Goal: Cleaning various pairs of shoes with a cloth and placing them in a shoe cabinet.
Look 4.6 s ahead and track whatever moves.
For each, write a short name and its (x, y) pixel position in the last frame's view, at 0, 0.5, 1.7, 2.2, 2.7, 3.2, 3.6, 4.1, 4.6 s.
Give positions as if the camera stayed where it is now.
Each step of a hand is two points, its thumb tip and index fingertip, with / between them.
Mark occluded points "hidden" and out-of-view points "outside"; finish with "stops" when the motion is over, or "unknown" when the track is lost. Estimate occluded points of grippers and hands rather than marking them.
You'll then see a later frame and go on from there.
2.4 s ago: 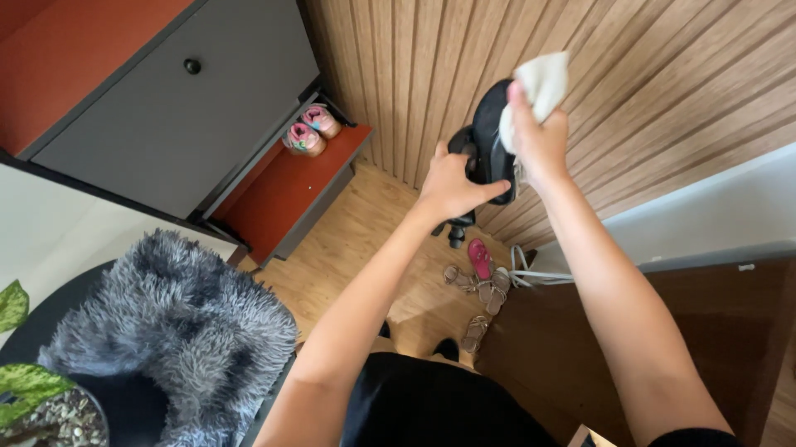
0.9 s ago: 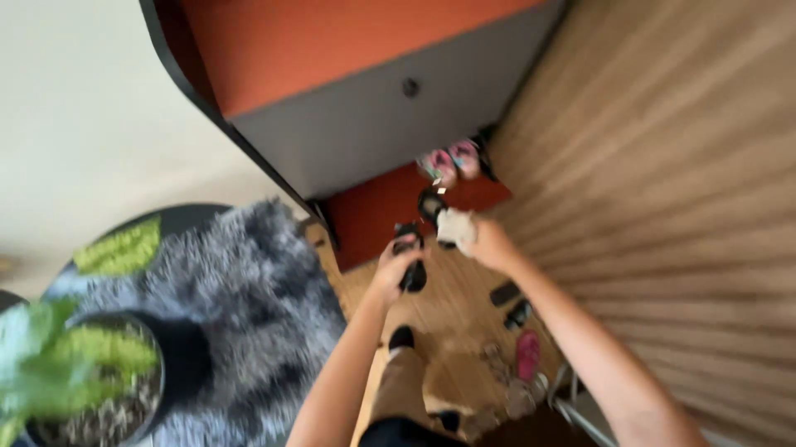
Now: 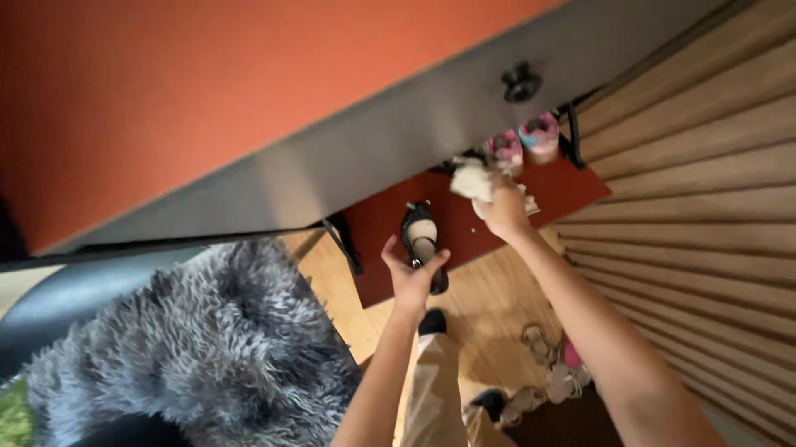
off-white cleaning cloth: (473, 183) (553, 259) outside outside outside outside outside outside outside
black buckle-strap flat shoe: (458, 165) (435, 200) stops
black buckle-strap flat shoe: (423, 245) (531, 317) outside outside outside outside outside outside outside
left hand: (449, 254)/(400, 236) (542, 348)/(535, 275) outside/(716, 436) outside outside outside (785, 405)/(769, 397) outside outside
right hand: (476, 201)/(490, 174) (547, 267)/(572, 252) outside outside outside outside outside outside outside

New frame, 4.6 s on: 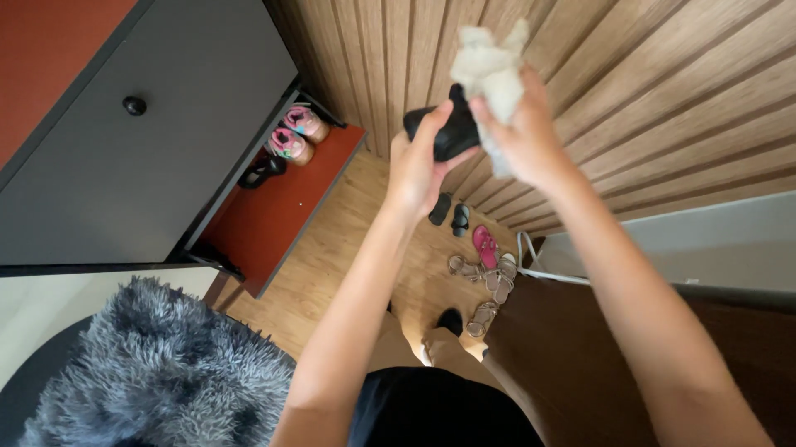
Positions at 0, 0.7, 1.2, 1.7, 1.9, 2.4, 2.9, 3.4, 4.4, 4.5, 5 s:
off-white cleaning cloth: (491, 81) (469, 103) (495, 108) (474, 138) (499, 164) (487, 182) (469, 169) (470, 181) (488, 167) (502, 140) (500, 143)
black buckle-strap flat shoe: (445, 128) (449, 131) (476, 165) (461, 185) (478, 156) (420, 130) (440, 165) (436, 158) (452, 147) (446, 138) (479, 170)
left hand: (442, 111)/(455, 113) (427, 73)/(456, 87) (477, 155)/(465, 112) (474, 152)/(478, 139) (469, 160)/(463, 124) (385, 81)/(377, 92) (434, 86)/(428, 100) (422, 95)/(423, 110) (452, 97)/(440, 108) (421, 95)/(449, 116) (480, 116)/(476, 89)
right hand: (480, 99)/(487, 70) (446, 154)/(457, 113) (484, 122)/(495, 100) (455, 119)/(476, 119) (495, 89)/(501, 104) (497, 116)/(493, 145) (461, 176)/(461, 153) (459, 165)/(452, 148) (486, 93)/(478, 120) (518, 67)/(500, 88) (501, 54)/(481, 59)

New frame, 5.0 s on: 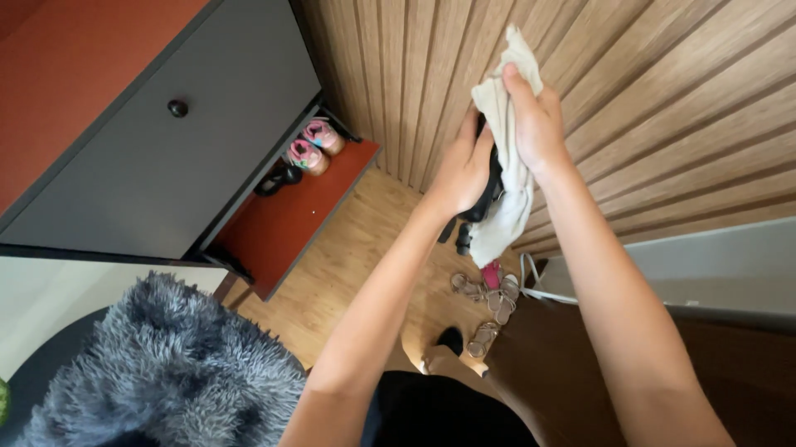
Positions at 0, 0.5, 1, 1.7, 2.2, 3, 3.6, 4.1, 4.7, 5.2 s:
off-white cleaning cloth: (507, 155) (536, 172) (519, 144) (478, 167) (435, 182) (298, 196) (299, 217) (326, 204) (313, 200) (343, 193)
black buckle-strap flat shoe: (486, 180) (494, 150) (489, 189) (451, 211) (418, 216) (298, 192) (286, 204) (263, 193) (271, 182) (276, 195)
left hand: (489, 128)/(486, 104) (512, 183)/(488, 135) (509, 188)/(498, 158) (459, 174)/(459, 182) (417, 189)/(423, 183) (288, 200)/(297, 206) (296, 216)/(302, 220) (277, 200)/(269, 195) (296, 192)/(273, 182) (330, 190)/(315, 186)
right hand: (511, 72)/(492, 77) (564, 77)/(534, 76) (520, 75)/(510, 108) (470, 152)/(459, 114) (433, 176)/(399, 129) (311, 202)/(297, 175) (314, 216)/(294, 202) (297, 172)/(291, 157) (292, 184)/(296, 174) (346, 185)/(353, 174)

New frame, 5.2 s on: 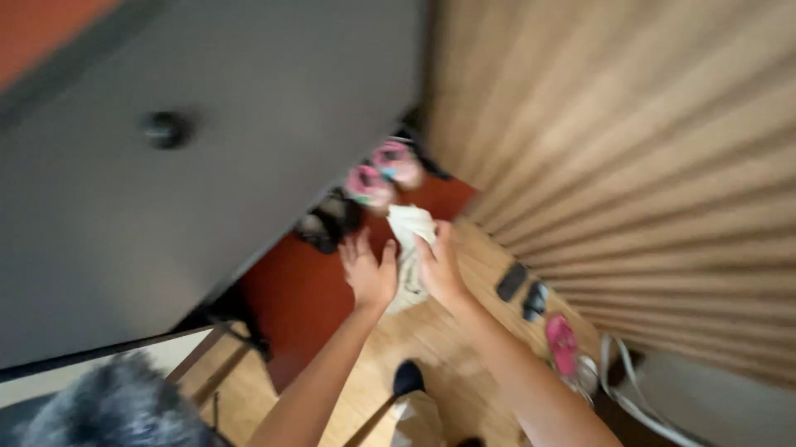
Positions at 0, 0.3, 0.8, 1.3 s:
off-white cleaning cloth: (409, 248) (471, 278) (542, 352) (488, 327)
left hand: (392, 241)/(370, 229) (452, 277)/(451, 278) (533, 363)/(525, 339) (484, 308)/(484, 306)
right hand: (416, 237)/(428, 223) (472, 296)/(483, 273) (552, 353)/(566, 347) (497, 337)/(508, 318)

